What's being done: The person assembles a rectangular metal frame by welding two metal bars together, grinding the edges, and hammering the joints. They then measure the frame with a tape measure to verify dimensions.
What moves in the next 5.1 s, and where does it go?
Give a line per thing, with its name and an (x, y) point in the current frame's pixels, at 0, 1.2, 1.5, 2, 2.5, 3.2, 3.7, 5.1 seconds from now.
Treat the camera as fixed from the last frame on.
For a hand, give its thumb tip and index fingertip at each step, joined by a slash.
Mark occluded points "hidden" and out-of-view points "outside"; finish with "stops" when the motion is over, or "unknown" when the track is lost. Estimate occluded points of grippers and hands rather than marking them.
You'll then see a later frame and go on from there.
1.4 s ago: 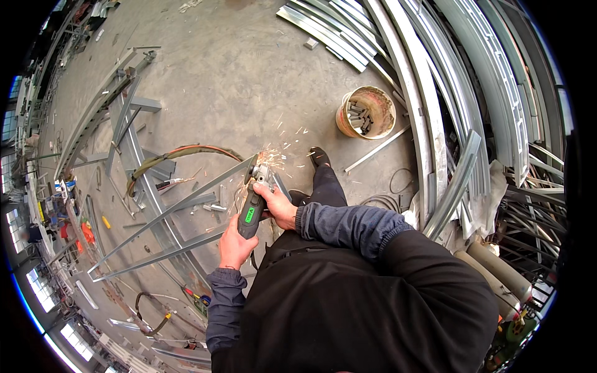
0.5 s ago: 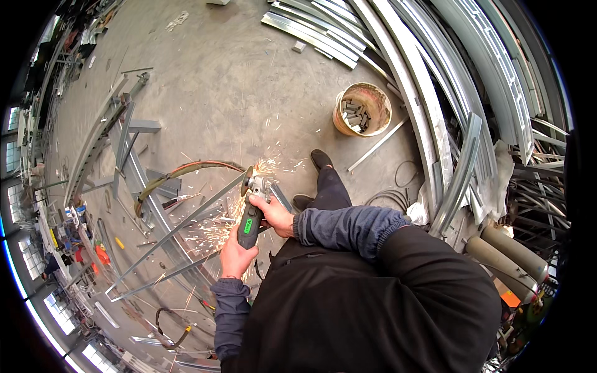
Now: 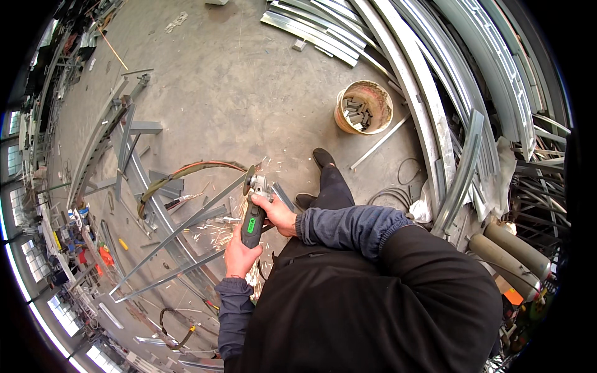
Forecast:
angle grinder with green label: (254, 214) (257, 214) (257, 213) (258, 212) (258, 211) (260, 210) (259, 210) (248, 275)
left hand: (259, 247)/(242, 226) (265, 250)/(243, 229) (264, 247)/(243, 226) (266, 246)/(244, 226) (266, 245)/(245, 226) (268, 245)/(245, 227) (266, 246)/(244, 227) (290, 261)/(286, 257)
right hand: (254, 197)/(260, 198) (255, 199)/(258, 200) (256, 196)/(261, 198) (255, 197)/(260, 198) (256, 195)/(263, 199) (257, 193)/(260, 201) (257, 193)/(258, 202) (272, 243)/(256, 227)

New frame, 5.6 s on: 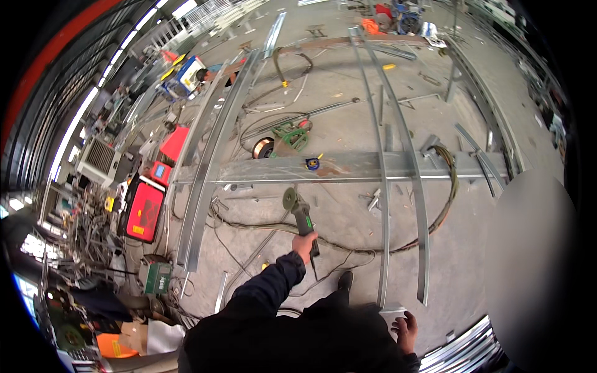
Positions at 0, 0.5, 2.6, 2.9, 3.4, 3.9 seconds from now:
angle grinder with green label: (303, 219) (272, 173) (286, 163) stops
welding torch with wrapped cable: (433, 155) (433, 155) (429, 155) (432, 146) (436, 132) (510, 125)
left hand: (316, 232)/(314, 236) (289, 181)/(288, 188) (348, 268)/(342, 265) (353, 262)/(346, 260) (357, 269)/(349, 265) (337, 335)/(340, 331)
right hand: (401, 319)/(405, 312) (424, 318)/(430, 313) (429, 139)/(431, 140) (425, 155)/(425, 155) (443, 141)/(443, 130) (512, 268)/(529, 246)

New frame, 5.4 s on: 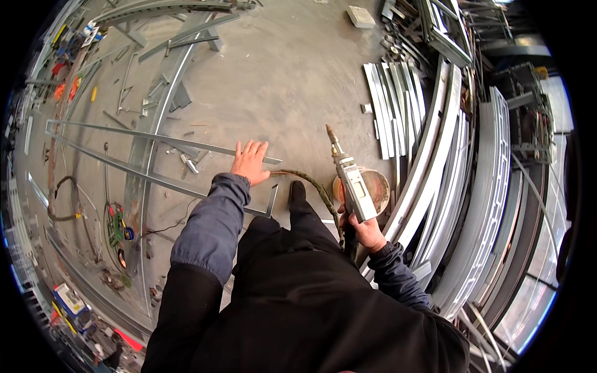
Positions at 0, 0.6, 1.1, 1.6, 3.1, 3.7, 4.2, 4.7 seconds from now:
welding torch with wrapped cable: (354, 186) (299, 232) (289, 233) (294, 232) (300, 232) (298, 231) stops
left hand: (266, 172)/(265, 142) (262, 180)/(261, 173) (265, 192)/(262, 179) (276, 204)/(264, 198) (277, 205)/(270, 201) (276, 205)/(268, 201) stops
right hand: (346, 217)/(343, 210) (295, 255)/(301, 241) (287, 255)/(294, 241) (291, 252)/(297, 238) (296, 255)/(301, 242) (293, 255)/(300, 241) stops

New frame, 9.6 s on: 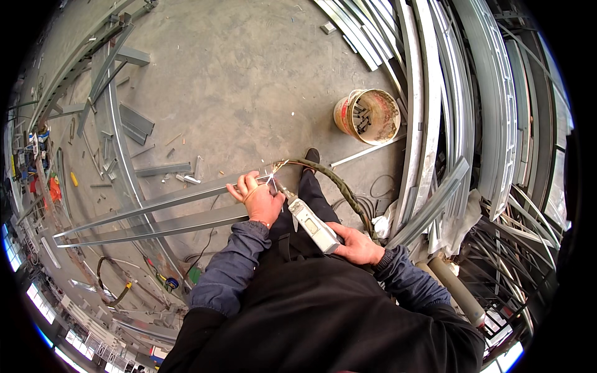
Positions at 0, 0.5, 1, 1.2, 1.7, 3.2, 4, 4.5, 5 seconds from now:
welding torch with wrapped cable: (311, 223) (311, 223) (313, 223) (318, 220) (330, 206) (138, 254) (148, 247) (141, 246) (141, 246)
T-shaped metal hammer: (106, 82) (106, 82) (106, 82) (106, 82) (106, 82) (106, 82) (106, 82) (105, 89) (137, 106)
long rectangular metal frame: (160, 215) (160, 216) (159, 216) (159, 217) (155, 225) (145, 224) (145, 224) (145, 224) (174, 219)
left hand: (278, 194)/(272, 193) (278, 193)/(265, 180) (281, 194)/(273, 190) (282, 193)/(272, 195) (281, 198)/(267, 200) (147, 250)/(148, 250) (163, 253)/(160, 250) (184, 256)/(187, 250) (244, 212)/(239, 211)
right hand: (327, 249)/(318, 226) (327, 250)/(318, 227) (328, 249)/(320, 225) (331, 245)/(324, 221) (346, 228)/(339, 210) (324, 223)/(318, 209) (179, 56)/(174, 53) (125, 77)/(118, 72) (163, 111)/(161, 113)

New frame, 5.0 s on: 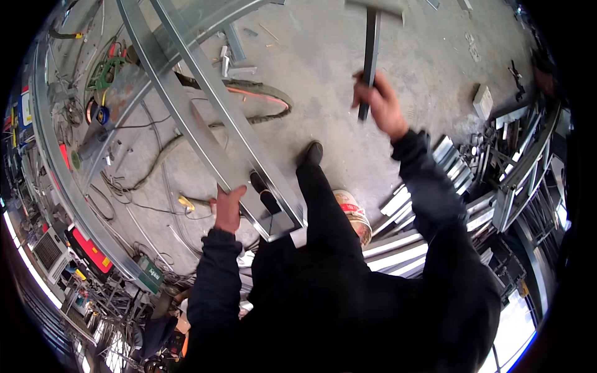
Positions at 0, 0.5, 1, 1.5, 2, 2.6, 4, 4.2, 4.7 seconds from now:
T-shaped metal hammer: (371, 51) (327, 229) (327, 230) (355, 226) (366, 232) (333, 221) (319, 207) (341, 189) (313, 211)
long rectangular metal frame: (201, 112) (226, 131) (229, 137) (226, 138) (230, 139) (232, 141) (235, 136) (236, 134) (225, 126)
left hand: (243, 190)/(235, 175) (255, 184)/(244, 163) (257, 189)/(253, 173) (254, 190)/(250, 173) (255, 188)/(253, 175) (255, 190)/(248, 169) (270, 214)/(267, 208) (270, 216)/(268, 212) (269, 217)/(267, 214)
right hand: (360, 87)/(354, 78) (332, 240)/(337, 217) (337, 237)/(341, 215) (354, 225)/(363, 202) (358, 226)/(374, 209) (335, 226)/(337, 203) (319, 219)/(318, 197) (332, 205)/(332, 185) (317, 220)/(311, 200)

